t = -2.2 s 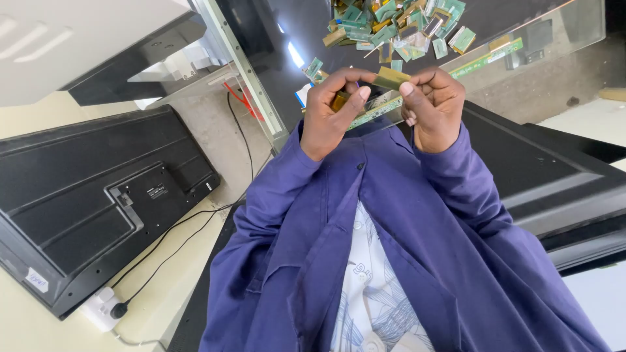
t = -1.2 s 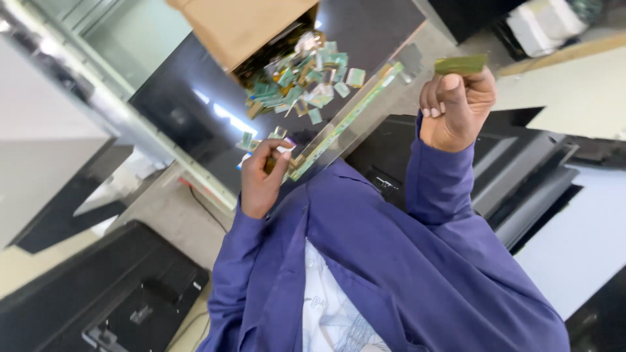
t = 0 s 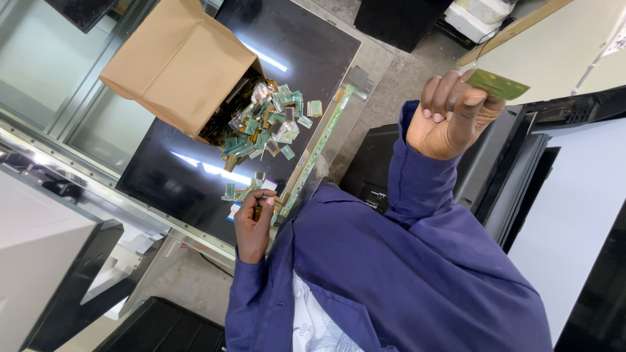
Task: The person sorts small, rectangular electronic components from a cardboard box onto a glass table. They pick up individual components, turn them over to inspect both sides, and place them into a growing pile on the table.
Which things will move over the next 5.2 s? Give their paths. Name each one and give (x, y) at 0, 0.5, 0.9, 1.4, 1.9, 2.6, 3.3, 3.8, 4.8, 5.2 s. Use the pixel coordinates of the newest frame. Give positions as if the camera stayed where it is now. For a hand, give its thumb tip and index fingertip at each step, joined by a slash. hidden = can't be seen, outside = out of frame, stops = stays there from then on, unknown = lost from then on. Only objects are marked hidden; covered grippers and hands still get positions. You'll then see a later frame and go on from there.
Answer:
olive-green film chip: (498, 85) (497, 84) (522, 83) (527, 75) (526, 75) (330, 85) (252, 185) hidden hidden hidden
amber film chip: (257, 211) (258, 214) (258, 213) (259, 214) (261, 214) (242, 214) hidden hidden hidden hidden
small green film chip: (288, 152) (288, 152) (288, 152) (288, 152) (288, 152) (288, 152) (288, 152) (269, 170) (264, 180) (264, 180)
green film chip: hidden hidden hidden hidden hidden hidden hidden hidden (262, 169) (255, 182)
left hand: (267, 198)/(273, 194) (268, 199)/(274, 195) (271, 200)/(277, 197) (272, 201)/(278, 197) (275, 200)/(280, 197) (217, 206)/(241, 190) (229, 213)/(236, 208) (224, 227)/(228, 224) stops
right hand: (477, 96)/(470, 100) (476, 95)/(469, 99) (493, 94)/(515, 77) (499, 90)/(525, 70) (498, 90)/(525, 75) (329, 96)/(332, 92) (256, 189)/(252, 176) (276, 189)/(267, 171) (266, 198)/(258, 177) (268, 203)/(257, 182)

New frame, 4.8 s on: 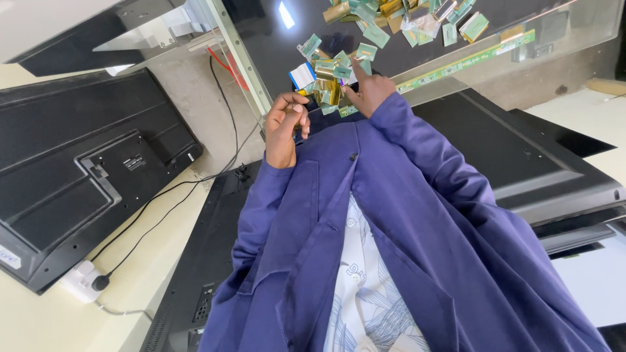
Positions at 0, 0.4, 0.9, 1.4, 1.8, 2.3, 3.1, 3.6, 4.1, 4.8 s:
green film chip: (366, 52) (347, 61) (349, 57) hidden hidden hidden hidden hidden hidden hidden
green film chip: (377, 36) (377, 36) (377, 36) (357, 53) hidden hidden hidden hidden hidden hidden
brown film chip: (336, 13) (336, 13) (336, 13) (336, 13) (336, 13) (319, 36) stops
green and olive film chip: hidden hidden hidden hidden hidden hidden (341, 39) (340, 37) (343, 43) (347, 51)
right hand: (343, 87)/(353, 56) (341, 94)/(348, 61) (344, 88)/(352, 60) (349, 80)/(355, 57) (338, 67)/(343, 38) (318, 70)/(325, 37) (334, 70)/(336, 50) (343, 47)/(348, 29) (349, 47)/(359, 56) (361, 53)/(361, 53)

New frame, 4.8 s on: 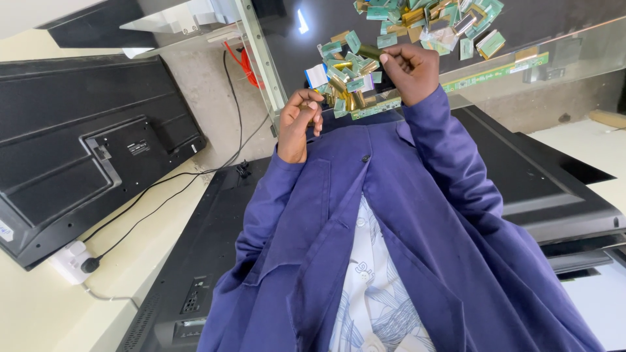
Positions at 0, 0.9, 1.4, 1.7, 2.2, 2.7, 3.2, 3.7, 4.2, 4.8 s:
green and olive film chip: (370, 53) (364, 64) hidden hidden hidden hidden hidden hidden hidden hidden
green and bronze film chip: (387, 40) (382, 45) (375, 51) (373, 54) (388, 57) (409, 141) (458, 192) (448, 176) (446, 156) (358, 49)
left hand: (315, 101)/(321, 102) (317, 102)/(323, 103) (316, 103)/(321, 103) (314, 105)/(320, 105) (317, 107)/(322, 107) (320, 119)/(325, 118) stops
right hand: (383, 56)/(383, 55) (364, 77)/(374, 45) (382, 61)/(380, 46) (383, 54)/(379, 51) (392, 67)/(394, 77) (421, 143)/(426, 149) (478, 195)/(488, 196) (469, 185)/(472, 179) (469, 167)/(471, 161) (367, 53)/(367, 64)

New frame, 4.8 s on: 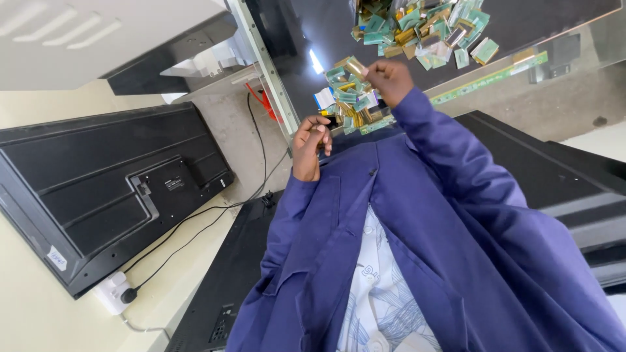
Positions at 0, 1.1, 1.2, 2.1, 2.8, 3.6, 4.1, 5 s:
green and bronze film chip: (354, 67) (350, 86) (350, 86) (350, 86) hidden hidden hidden hidden
green and gold film chip: hidden (387, 49) (387, 49) (362, 62) (362, 73) (354, 83) (336, 84) (336, 84)
right hand: (362, 70)/(364, 79) (367, 95)/(369, 72) (371, 83)/(380, 55) (368, 71)/(367, 53) (369, 74)/(371, 81) (360, 94)/(368, 100) (358, 70)/(370, 42) (364, 76)/(376, 48)

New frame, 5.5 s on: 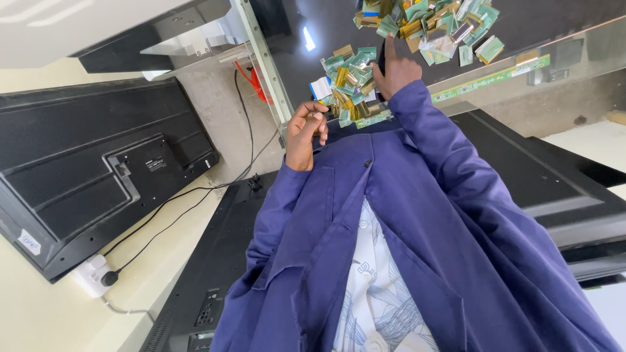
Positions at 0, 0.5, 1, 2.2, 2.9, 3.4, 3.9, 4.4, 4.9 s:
amber film chip: hidden hidden hidden hidden (333, 112) (351, 117) hidden hidden hidden
green film chip: (367, 54) (369, 56) (355, 67) hidden hidden hidden hidden hidden hidden
bright yellow film chip: hidden hidden hidden (375, 51) (368, 100) (415, 95) outside outside outside
left hand: (320, 112)/(326, 113) (320, 112)/(325, 113) (319, 111)/(325, 112) (319, 112)/(325, 113) (357, 103)/(356, 94) (379, 108)/(381, 88) (369, 117)/(374, 114) stops
right hand: (372, 63)/(391, 32) (375, 66)/(379, 50) (361, 81)/(363, 65) (382, 54)/(381, 59) (374, 99)/(379, 107) (422, 107)/(427, 106) outside outside outside

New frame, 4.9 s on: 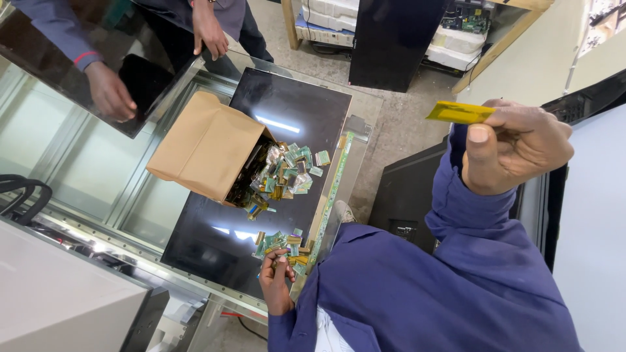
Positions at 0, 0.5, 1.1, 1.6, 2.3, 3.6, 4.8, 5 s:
amber film chip: hidden hidden hidden hidden (285, 237) (493, 125) (476, 118) (464, 116)
bright yellow film chip: (460, 112) (449, 112) (447, 107) (320, 207) hidden hidden hidden hidden
left hand: (284, 257)/(286, 253) (283, 257)/(286, 253) (283, 258)/(286, 254) (286, 243)/(291, 236) (279, 239)/(282, 242) (291, 254)/(295, 252) (286, 259)/(289, 256) (285, 260)/(288, 258)
right hand: (480, 135)/(484, 123) (469, 132)/(473, 117) (470, 122)/(472, 117) (339, 207)/(335, 201) (300, 244)/(298, 238) (510, 138)/(507, 134) (490, 133)/(493, 136) (478, 130)/(481, 137)

